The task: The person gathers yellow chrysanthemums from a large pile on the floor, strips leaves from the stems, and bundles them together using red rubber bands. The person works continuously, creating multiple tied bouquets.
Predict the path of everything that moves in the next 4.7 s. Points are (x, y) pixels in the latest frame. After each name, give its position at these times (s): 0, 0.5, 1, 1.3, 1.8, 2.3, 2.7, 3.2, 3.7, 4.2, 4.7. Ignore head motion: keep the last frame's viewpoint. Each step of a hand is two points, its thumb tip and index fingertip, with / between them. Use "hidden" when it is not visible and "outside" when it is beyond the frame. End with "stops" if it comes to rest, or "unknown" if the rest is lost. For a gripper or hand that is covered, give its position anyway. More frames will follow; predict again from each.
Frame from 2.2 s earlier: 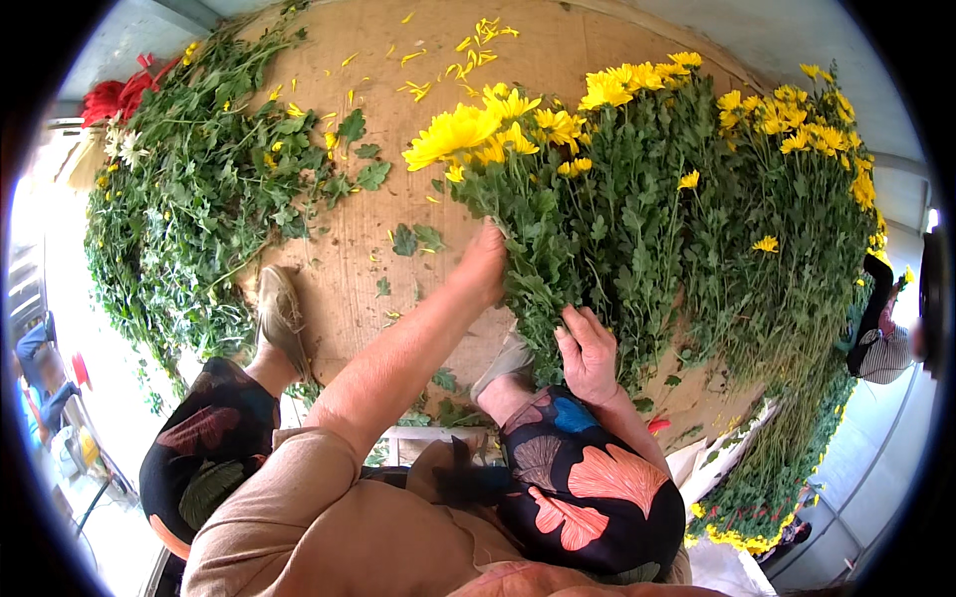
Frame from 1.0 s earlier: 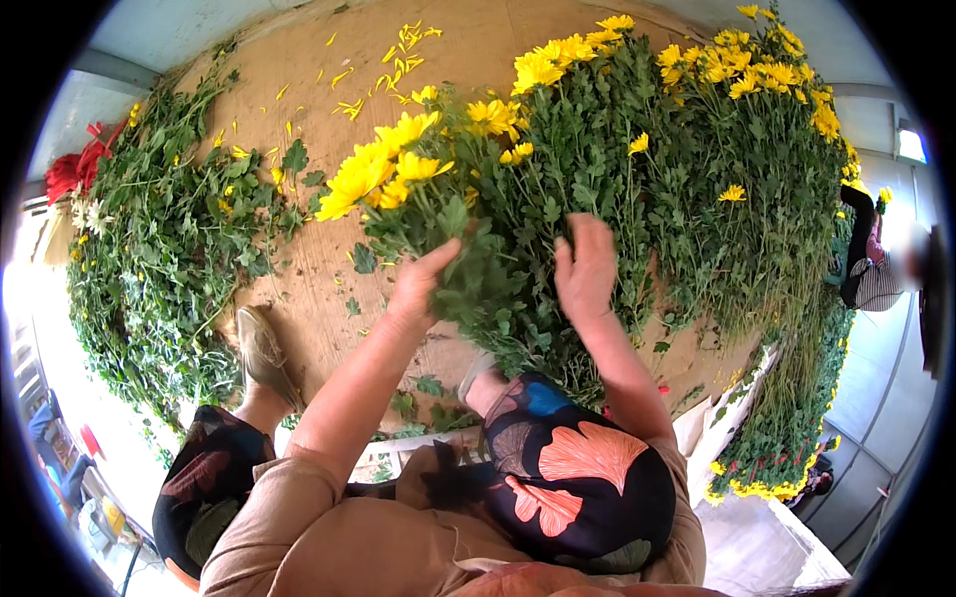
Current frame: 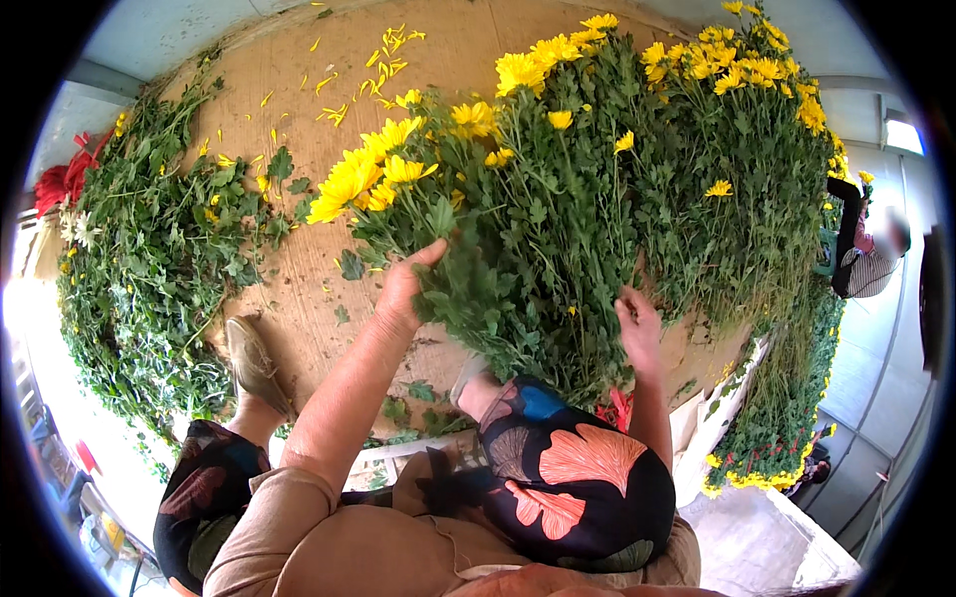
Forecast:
yellow chrysanthemum bunch: (429, 234) (435, 229) (432, 233) (426, 235) (422, 225) (444, 223) (428, 232) (427, 229) (456, 228) (462, 216) (439, 242)
yellow chrysanthemum stem: hidden hidden (564, 158) (620, 143) (611, 101) hidden hidden hidden hidden hidden hidden
yellow chrysanthemum stem: hidden hidden hidden hidden hidden hidden hidden (590, 163) (515, 238) hidden hidden
left hand: (439, 240)/(457, 232) (443, 238)/(460, 229) (443, 237)/(460, 228) (438, 239)/(458, 232) (448, 237)/(466, 227) (446, 239)/(468, 233) (454, 242)/(463, 228) (450, 241)/(463, 226) (469, 245)/(486, 225) (494, 250)/(508, 218) (470, 263)/(477, 249)
right hand: (622, 299)/(624, 286) (561, 204)/(561, 188) (562, 216)/(569, 203) (596, 213)/(592, 199) (646, 216)/(654, 184) (526, 311)/(507, 279) (546, 245)/(543, 227) (605, 261)/(608, 244) (548, 312)/(553, 285) (528, 284)/(523, 250) (539, 289)/(526, 267)

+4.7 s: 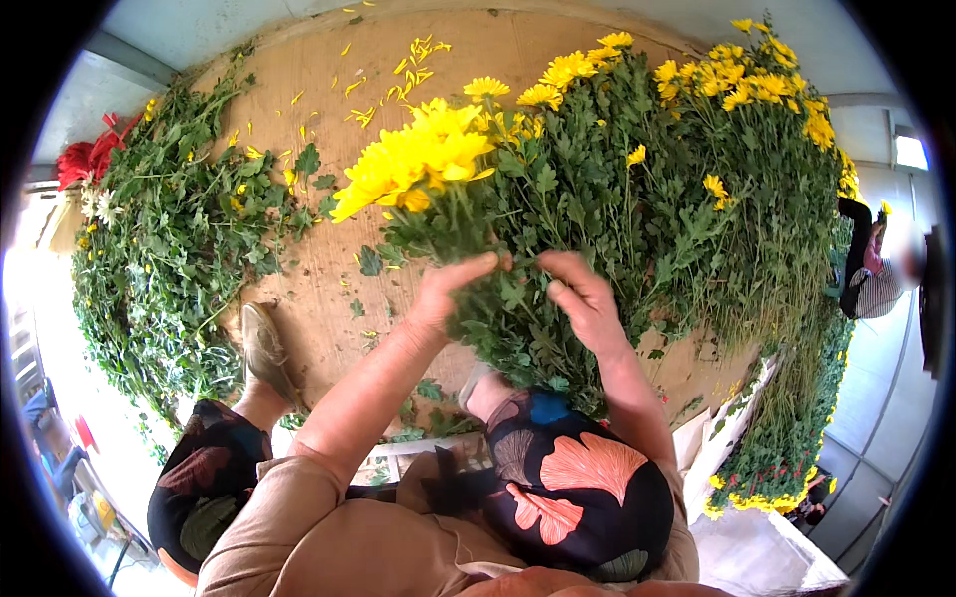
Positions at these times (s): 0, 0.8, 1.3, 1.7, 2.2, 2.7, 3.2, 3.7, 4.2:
yellow chrysanthemum bunch: (460, 236) hidden outside (409, 581) (392, 504) (328, 454) (288, 490) (297, 497) (287, 503)
right hand: (552, 289)/(541, 267) (557, 364)/(554, 346) (543, 588)/outside (505, 593)/outside (578, 496)/(564, 507) (598, 482)/(580, 495) (432, 565)/outside (401, 509)/(332, 522) (394, 517)/(336, 519)

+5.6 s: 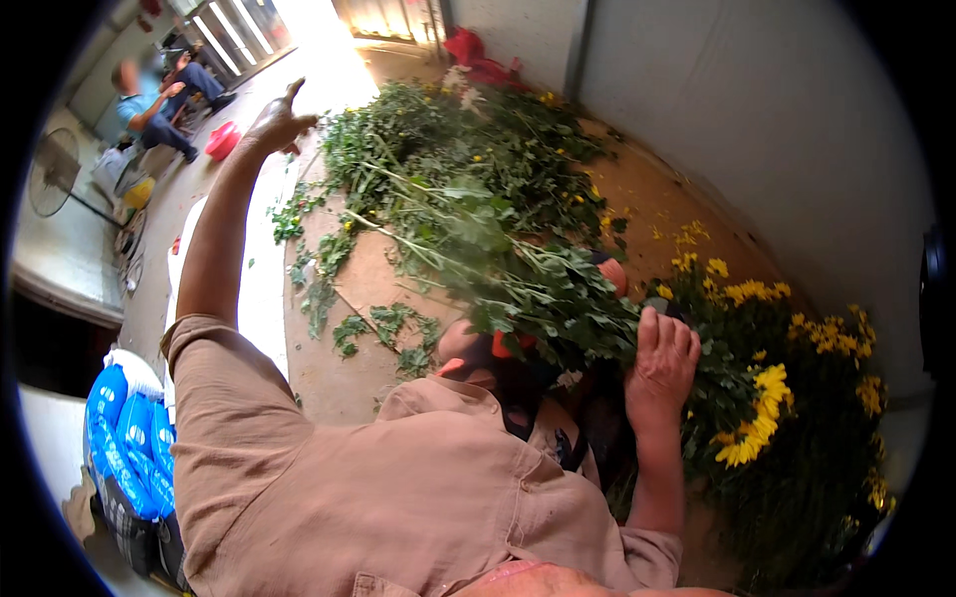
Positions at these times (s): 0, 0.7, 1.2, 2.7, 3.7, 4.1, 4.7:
yellow chrysanthemum bunch: (586, 306) (682, 363) (670, 347) (672, 354) (705, 372) (703, 308) (681, 378)
red tie band: hidden hidden hidden hidden (636, 275) (654, 364) (632, 313)
left hand: (316, 122)/(302, 86) (616, 332)/(657, 285) (602, 322)/(632, 296) (594, 316)/(626, 284) (634, 373)/(658, 333) (646, 312)/(658, 276) (596, 382)/(599, 339)
right hand: (644, 344)/(648, 310) (640, 353)/(654, 322) (628, 527)/(632, 528) (634, 550)/(635, 550) (644, 367)/(653, 347) (627, 409)/(635, 402) (649, 329)/(651, 327)

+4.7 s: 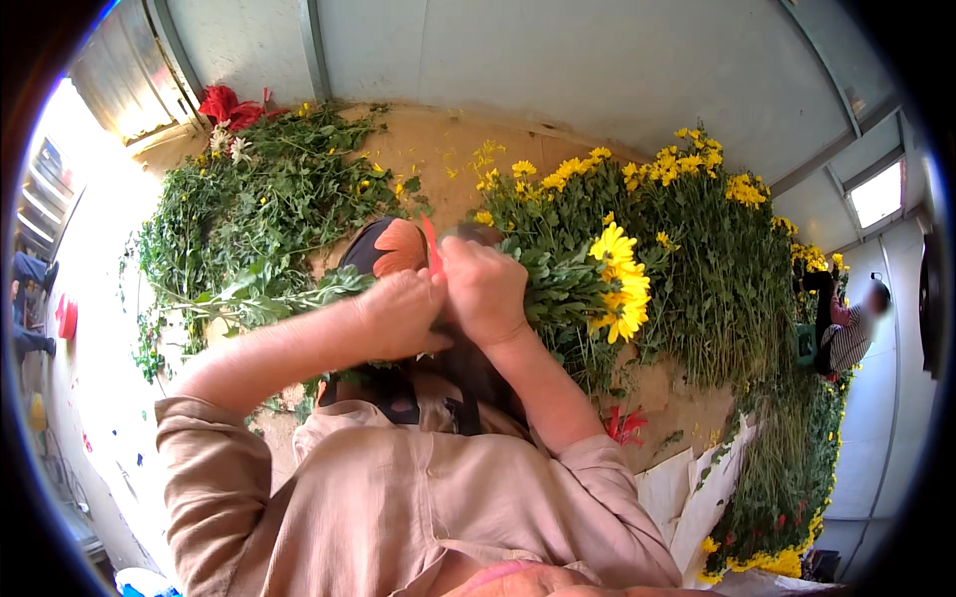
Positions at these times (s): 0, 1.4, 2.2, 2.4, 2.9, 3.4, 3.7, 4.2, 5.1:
yellow chrysanthemum bunch: (515, 284) (523, 284) (535, 278) (532, 276) (516, 280) (526, 282) (530, 282) (524, 279) (536, 276)
red tie band: (433, 257) (446, 256) (439, 289) (436, 291) (431, 289) (448, 297) (488, 255) (471, 270) (441, 298)
left hand: (442, 333)/(422, 296) (453, 278)/(446, 282) (429, 274)/(426, 277) (433, 275)/(432, 283) (413, 276)/(412, 267) (437, 249)/(428, 261) (438, 293)/(442, 294) (438, 280)/(425, 266) (432, 276)/(433, 274)
right hand: (453, 261)/(454, 258) (475, 271)/(464, 247) (459, 287)/(459, 273) (447, 291)/(445, 278) (457, 335)/(466, 325) (467, 313)/(471, 305) (442, 299)/(456, 283) (449, 316)/(451, 308) (445, 284)/(438, 272)

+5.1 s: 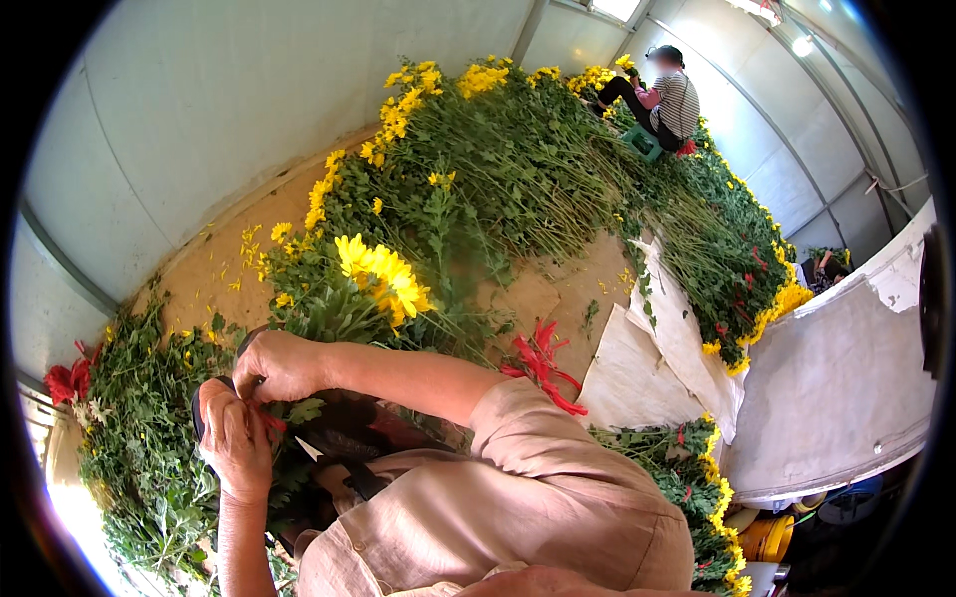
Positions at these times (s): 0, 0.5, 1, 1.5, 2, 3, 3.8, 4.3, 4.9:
yellow chrysanthemum bunch: (317, 336) (319, 338) (307, 346) (320, 338) (601, 301) hidden hidden hidden hidden
red tie band: (269, 421) (271, 420) (266, 414) (277, 389) (645, 260) hidden hidden hidden hidden
left hand: (247, 412)/(243, 413) (248, 409)/(242, 409) (272, 453)/(256, 434) (276, 441)/(264, 400) (341, 297)/(330, 240) (215, 281)/(215, 279) (309, 323)/(317, 323) (302, 308)/(306, 304) (318, 311)/(322, 307)
right hand: (263, 406)/(252, 402) (261, 396)/(255, 396) (255, 391)/(250, 389) (334, 494)/(333, 473) (569, 319)/(569, 303) (559, 381)/(577, 368) (378, 299)/(378, 278) (366, 322)/(353, 306) (367, 279)/(372, 273)

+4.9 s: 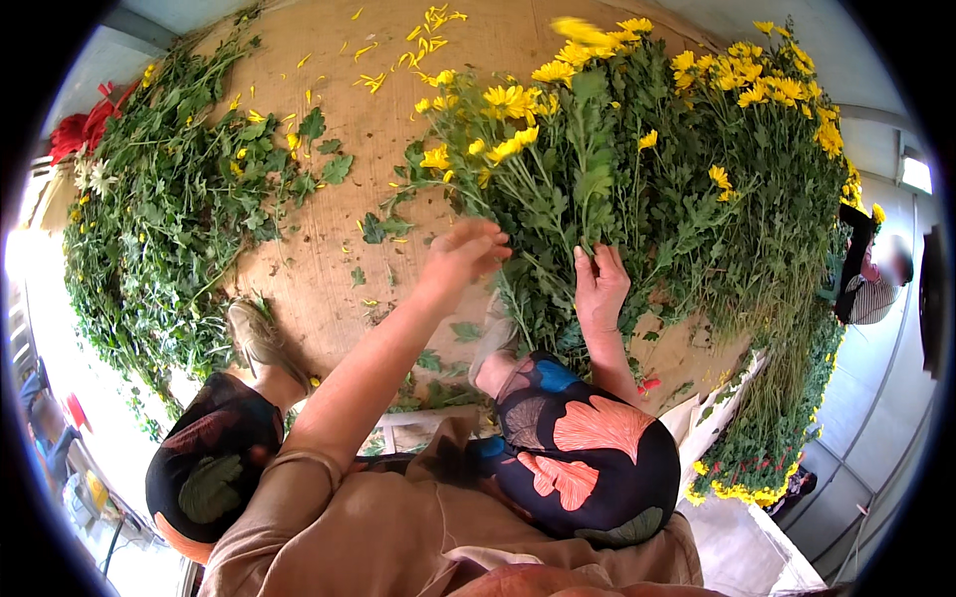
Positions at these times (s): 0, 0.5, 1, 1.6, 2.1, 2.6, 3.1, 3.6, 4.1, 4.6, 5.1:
yellow chrysanthemum bunch: (592, 157) (340, 169) (492, 215) (488, 196) (513, 227) (497, 213) (491, 215) (513, 209) (495, 220) (479, 210) (470, 207)
leafy chrysanthemum stem with buds: hidden hidden hidden hidden (599, 190) (717, 286) hidden hidden hidden hidden hidden
left hand: (486, 236)/(494, 228) (302, 119)/(335, 113) (507, 233)/(522, 238) (515, 222)/(519, 219) (542, 262)/(547, 244) (528, 247)/(530, 244) (512, 225)/(543, 243) (526, 238)/(549, 246) (499, 224)/(521, 232) (493, 221)/(514, 224) (485, 222)/(506, 223)
right hand: (581, 250)/(591, 244) (539, 290)/(530, 263) (643, 255)/(644, 250) (555, 264)/(571, 240) (581, 231)/(581, 232) (674, 275)/(675, 264) (584, 272)/(592, 251) (535, 280)/(546, 251) (683, 268)/(691, 263) (601, 237)/(644, 211) (648, 236)/(661, 213)

